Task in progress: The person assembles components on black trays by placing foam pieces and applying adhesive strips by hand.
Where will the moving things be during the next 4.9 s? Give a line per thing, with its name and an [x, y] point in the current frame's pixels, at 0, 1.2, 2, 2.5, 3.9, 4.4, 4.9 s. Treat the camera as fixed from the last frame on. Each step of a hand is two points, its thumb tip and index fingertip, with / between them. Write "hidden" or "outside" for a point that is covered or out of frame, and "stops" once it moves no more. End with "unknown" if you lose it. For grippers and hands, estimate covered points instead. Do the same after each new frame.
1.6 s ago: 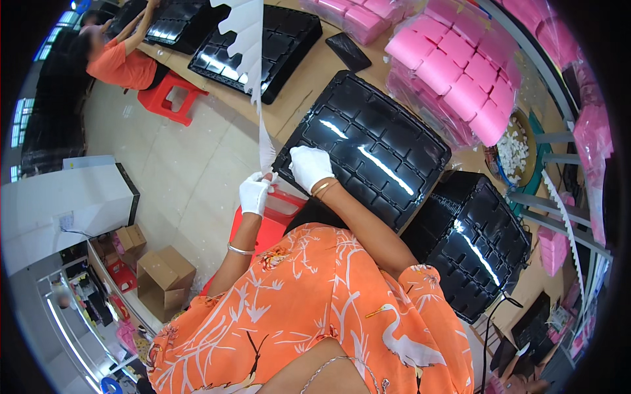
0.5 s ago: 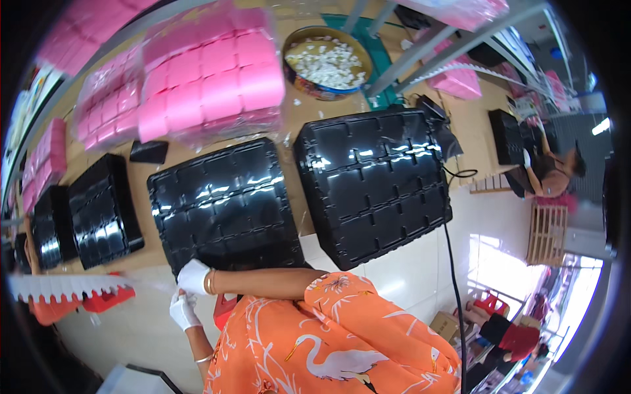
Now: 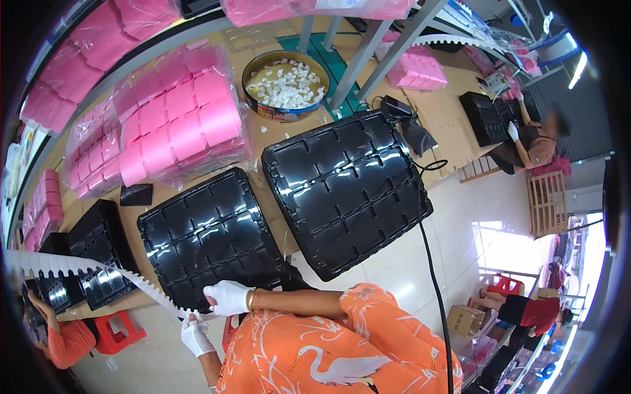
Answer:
white serrated adhesive strip: [94, 266] [107, 263] [113, 341] [113, 285] [113, 278] [122, 276] [115, 268]
left hand: [187, 313]/[193, 314] [224, 300]/[233, 300] [222, 312]/[229, 316] [213, 299]/[221, 300] [212, 275]/[216, 272] [215, 276]/[219, 275] [224, 270]/[230, 269]
right hand: [215, 310]/[217, 302] [238, 298]/[237, 293] [271, 266]/[274, 263] [270, 262]/[272, 261] [272, 267]/[272, 266] [254, 255]/[255, 253] [234, 267]/[232, 261]

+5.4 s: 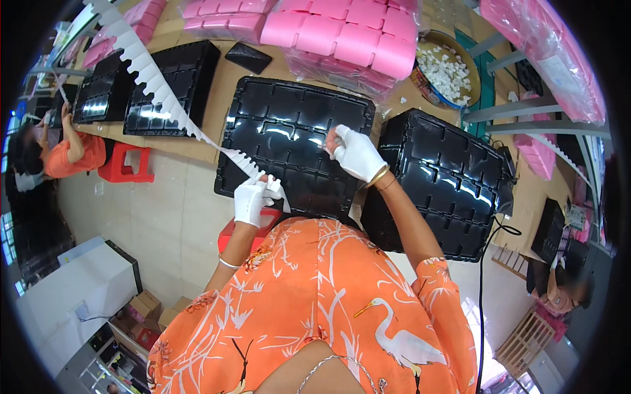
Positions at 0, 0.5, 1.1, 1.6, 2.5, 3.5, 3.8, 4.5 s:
white serrated adhesive strip: [173, 103] [184, 90] [149, 92] [85, 155] hidden hidden hidden hidden
left hand: [265, 178]/[270, 177] [284, 167]/[289, 166] [254, 184]/[254, 181] [189, 188]/[192, 192] [244, 179]/[240, 169] [265, 120]/[274, 121] [280, 33]/[286, 40] outside
right hand: [334, 143]/[333, 145] [307, 176]/[303, 171] [324, 139]/[333, 140] [351, 112]/[357, 108] [359, 110]/[363, 108] [420, 83]/[422, 83] [457, 74]/[458, 72] [397, 4]/[399, 3]

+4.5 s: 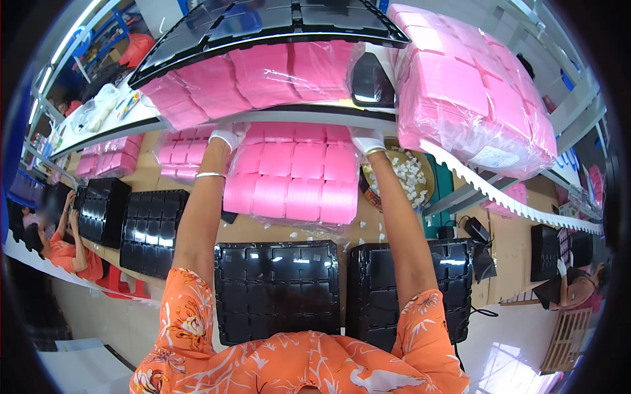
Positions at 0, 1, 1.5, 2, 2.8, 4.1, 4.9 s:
pink foam sheet: [294, 169] [301, 168] [300, 159] [304, 173] [284, 188] [278, 289] [279, 289]
left hand: [236, 112]/[237, 113] [235, 186]/[245, 181] [251, 126]/[252, 119] [246, 182]/[251, 168] [215, 198]/[215, 184] [230, 329]/[230, 324] [226, 339]/[228, 324]
right hand: [347, 125]/[349, 121] [368, 184]/[365, 156] [350, 177]/[355, 170] [358, 186]/[361, 180] [344, 192]/[340, 181] [328, 324]/[324, 320] [331, 338]/[324, 321]

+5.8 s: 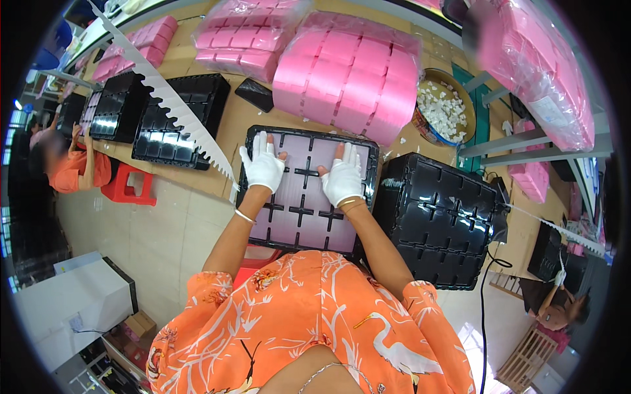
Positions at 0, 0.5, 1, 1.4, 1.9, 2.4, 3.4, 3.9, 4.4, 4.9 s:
black plastic tray: [307, 189] [307, 189] [308, 190] [309, 189] [307, 189] [312, 187] [299, 141] [262, 135] [135, 183] [169, 139]
pink foam sheet: [307, 189] [306, 191] [307, 190] [308, 188] [307, 188] [312, 186] [290, 135] hidden hidden hidden
left hand: [283, 155]/[267, 136] [275, 174]/[258, 153] [255, 225]/[248, 224] [255, 216]/[228, 198] [254, 227]/[235, 195] [266, 224]/[244, 202] [292, 199]/[293, 179] [272, 172]/[271, 159] [137, 235]/[137, 233] [142, 173]/[150, 176]
right hand: [322, 167]/[347, 145] [343, 189]/[342, 173] [346, 241]/[345, 241] [353, 241]/[353, 231] [353, 241]/[353, 230] [358, 229]/[363, 227] [319, 200]/[319, 191] [248, 241]/[220, 224] [324, 192]/[319, 184] [327, 204]/[322, 195]

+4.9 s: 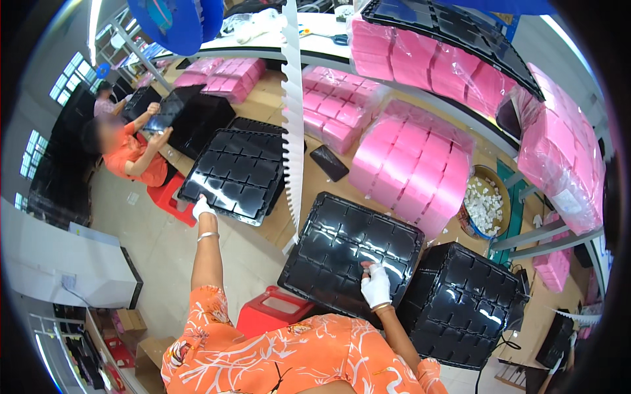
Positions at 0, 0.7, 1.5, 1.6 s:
black plastic tray: [235, 173] [251, 156] [253, 161] [253, 161]
white serrated adhesive strip: [293, 123] [293, 123] [312, 142] [311, 143]
left hand: [200, 192]/[205, 198] [276, 199]/[270, 183] [298, 243]/[296, 242] [298, 240]/[297, 241]
right hand: [367, 274]/[365, 265] [368, 273]/[366, 267] [327, 264]/[325, 254] [323, 264]/[322, 254]

